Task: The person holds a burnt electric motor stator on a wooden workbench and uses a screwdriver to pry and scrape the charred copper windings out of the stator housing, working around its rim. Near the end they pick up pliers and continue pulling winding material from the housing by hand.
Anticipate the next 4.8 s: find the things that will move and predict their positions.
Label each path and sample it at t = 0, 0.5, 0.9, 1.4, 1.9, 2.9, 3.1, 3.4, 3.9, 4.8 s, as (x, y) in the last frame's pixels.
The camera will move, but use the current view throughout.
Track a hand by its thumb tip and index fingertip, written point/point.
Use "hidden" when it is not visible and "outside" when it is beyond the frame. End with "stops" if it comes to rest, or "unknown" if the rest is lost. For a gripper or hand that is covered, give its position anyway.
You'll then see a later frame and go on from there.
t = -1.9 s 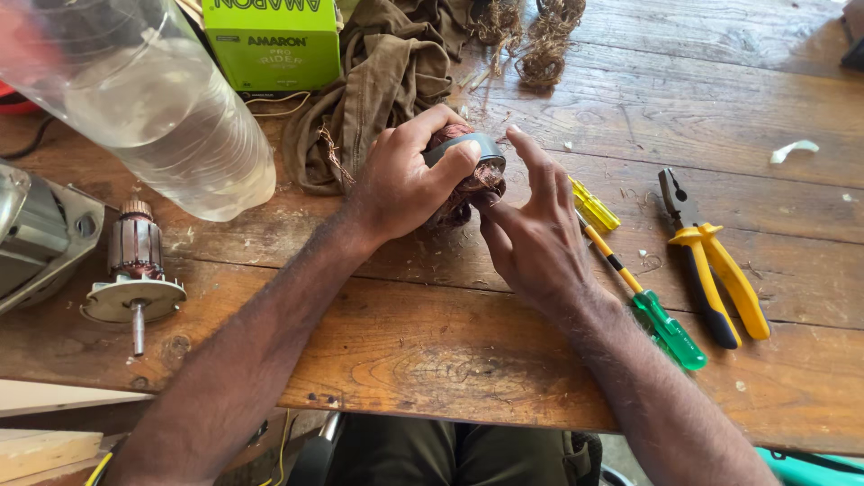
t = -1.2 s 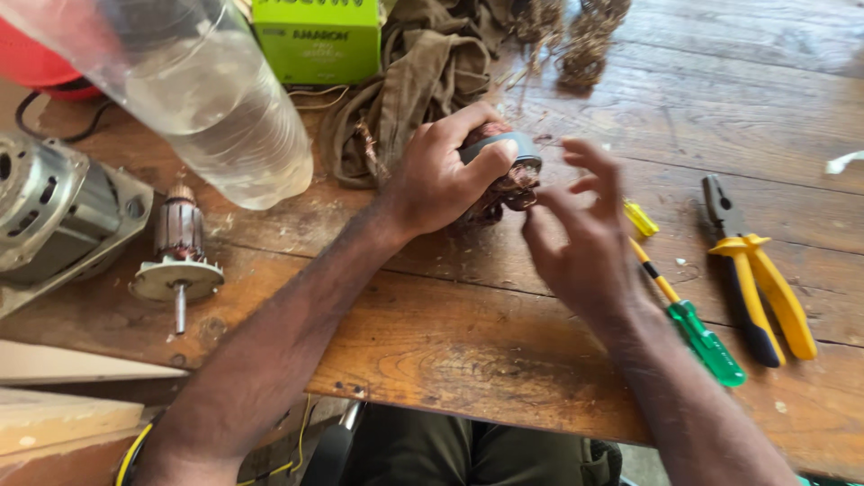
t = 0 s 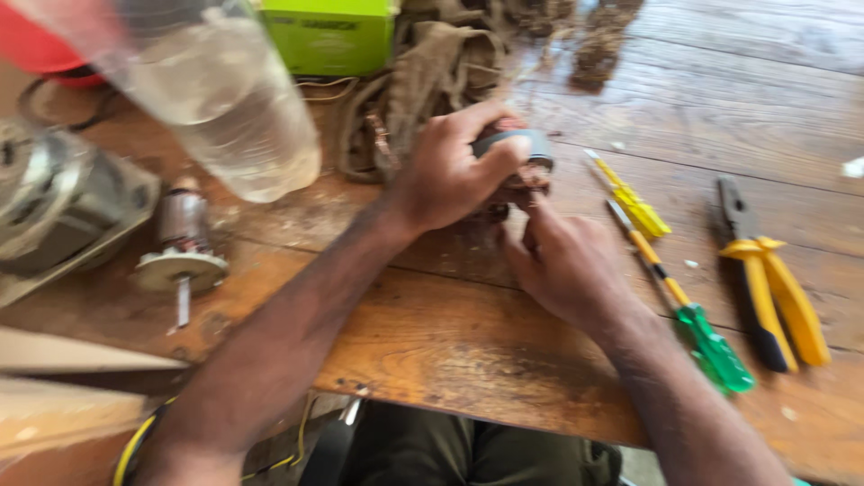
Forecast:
grey motor stator with burnt copper windings: (513, 165) (532, 177) (530, 176) (532, 176) (533, 175) (522, 169) stops
left hand: (522, 141)/(519, 128) (550, 174)/(538, 154) (551, 173)/(541, 150) (551, 175)/(541, 151) (555, 177)/(542, 150) (533, 145)/(528, 132) (531, 143)/(527, 135) (532, 143)/(525, 136) (530, 142)/(522, 132) (528, 135)/(522, 123)
right hand: (502, 232)/(519, 210) (530, 247)/(522, 231) (528, 239)/(528, 211) (523, 240)/(524, 215) (537, 249)/(528, 228) (527, 218)/(521, 201) (524, 216)/(521, 207) (512, 212)/(525, 214) (509, 213)/(498, 201) (520, 237)/(501, 179)

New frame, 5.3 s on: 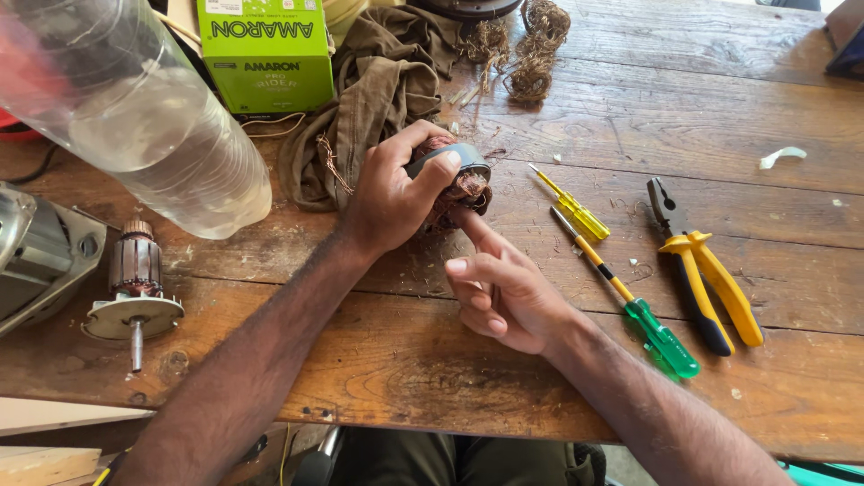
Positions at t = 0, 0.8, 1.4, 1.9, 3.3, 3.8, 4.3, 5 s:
left hand: (453, 157)/(451, 148) (457, 159)/(453, 146) (451, 163)/(454, 153) (447, 168)/(430, 179) (455, 166)/(442, 185) (456, 166)/(437, 195) (457, 167)/(448, 191) (456, 167)/(445, 186)
right hand: (458, 266)/(439, 199) (437, 288)/(441, 211) (448, 283)/(435, 230) (461, 254)/(460, 225) (444, 256)/(447, 216) (457, 255)/(464, 226) (454, 248)/(448, 232) (458, 252)/(445, 226)

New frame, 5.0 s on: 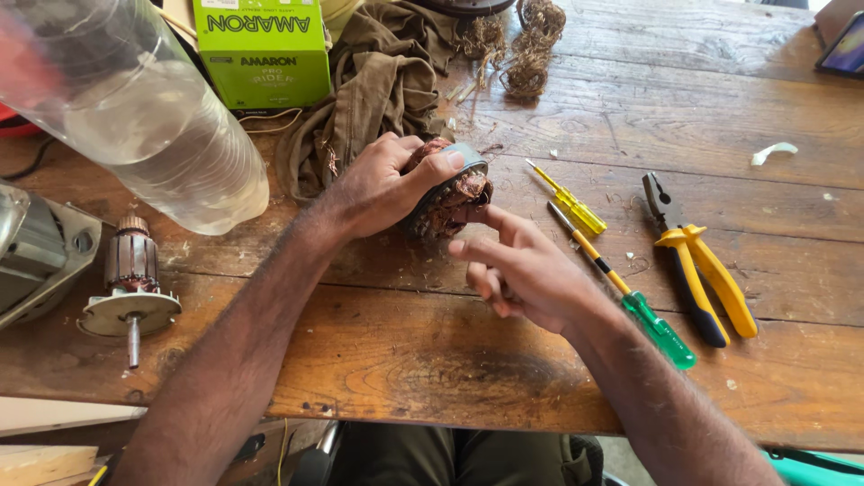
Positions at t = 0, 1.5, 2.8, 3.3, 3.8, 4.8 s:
left hand: (455, 159)/(443, 180) (452, 162)/(435, 172) (452, 158)/(445, 174) (453, 160)/(451, 168) (462, 170)/(446, 188) (443, 165)/(425, 196)
right hand: (458, 245)/(444, 220) (478, 236)/(454, 208) (470, 231)/(444, 219) (485, 228)/(461, 203) (464, 241)/(481, 215) (559, 239)/(585, 236)

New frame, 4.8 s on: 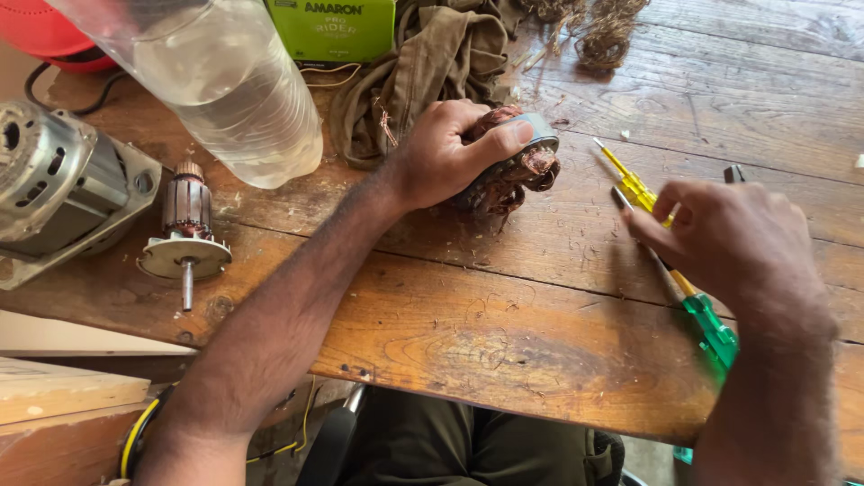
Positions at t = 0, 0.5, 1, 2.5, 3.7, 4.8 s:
grey motor stator with burnt copper windings: (513, 159) (518, 156) (527, 150) (527, 142) (537, 144) (521, 143)
small yellow screwdriver: (637, 190) (639, 176) (597, 214) (570, 221) (572, 218) (579, 213)
left hand: (520, 134)/(490, 167) (523, 104)/(502, 91) (547, 163)/(550, 106) (552, 144)/(535, 113) (565, 146)/(543, 106) (553, 139)/(527, 109)
right hand: (628, 228)/(656, 228) (638, 190)/(648, 175) (576, 225)/(576, 204) (551, 223)/(564, 217) (557, 219)/(562, 210) (550, 213)/(572, 208)

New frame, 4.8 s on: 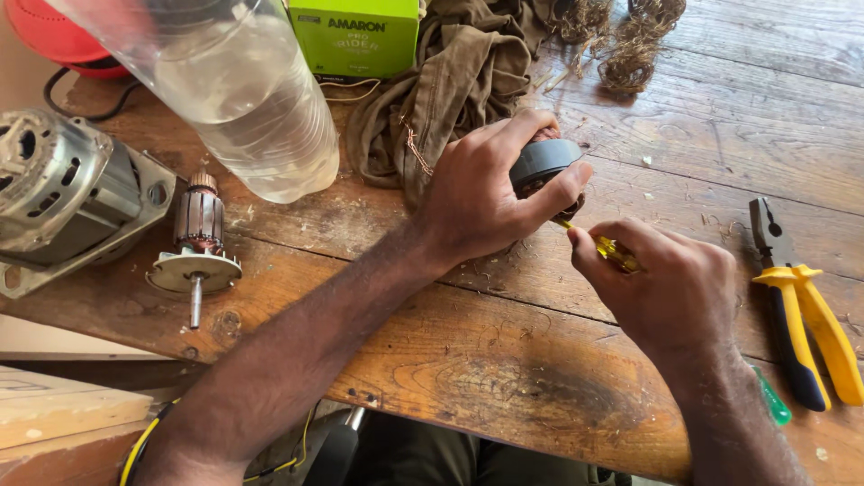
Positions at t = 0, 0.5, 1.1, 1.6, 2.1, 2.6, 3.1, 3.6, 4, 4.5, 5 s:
grey motor stator with burnt copper windings: (547, 174) (543, 170) (542, 170) (548, 166) (548, 163) (556, 162) (570, 172) (569, 202) (570, 202) (564, 190) (567, 183)
small yellow screwdriver: (602, 246) (578, 249) (581, 246) (596, 236) (589, 246) (585, 243) (608, 251) stops
left hand: (583, 173)/(554, 139) (582, 167)/(550, 135) (574, 164)/(554, 125) (576, 163)/(559, 126) (581, 162)/(559, 129) (588, 157)/(566, 130) (596, 178)/(579, 133) (597, 215)/(586, 155) (598, 215)/(589, 157) (591, 198)/(585, 145) (597, 184)/(588, 142)
right hand: (573, 245)/(595, 240) (561, 239)/(579, 250) (564, 248)/(583, 256) (568, 240)/(576, 233) (569, 240)/(584, 240) (572, 238)/(586, 249) (581, 245)/(591, 247) (584, 255)/(593, 242) (579, 256)/(585, 242) (584, 258)/(585, 245) (583, 251)/(580, 253)

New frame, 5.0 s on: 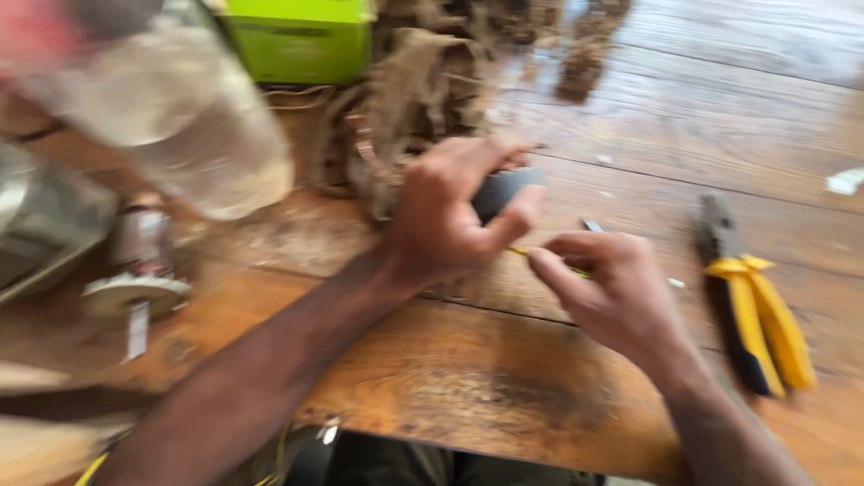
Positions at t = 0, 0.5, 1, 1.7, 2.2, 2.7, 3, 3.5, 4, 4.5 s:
grey motor stator with burnt copper windings: (506, 194) (505, 177) (503, 173) (489, 174) (500, 186) (499, 184) (500, 188) (497, 187) (492, 176) (490, 152)
small yellow screwdriver: (556, 263) (551, 263) (551, 250) (541, 243) (572, 257) (547, 258) (550, 257) (542, 258) (514, 238) hidden
left hand: (534, 195)/(525, 151) (526, 152)/(511, 130) (520, 144)/(508, 125) (488, 118)/(495, 119) (524, 176)/(511, 147) (523, 174)/(507, 147) (529, 185)/(511, 145) (525, 182)/(509, 146) (513, 165)/(497, 150) (509, 140)/(502, 119)
right hand: (532, 258)/(532, 259) (535, 253)/(537, 253) (532, 237)/(532, 242) (524, 238)/(525, 235) (548, 257)/(563, 247) (525, 258)/(536, 247) (529, 258)/(538, 248) (523, 256)/(533, 245) (525, 261)/(533, 237) (560, 258)/(546, 227)

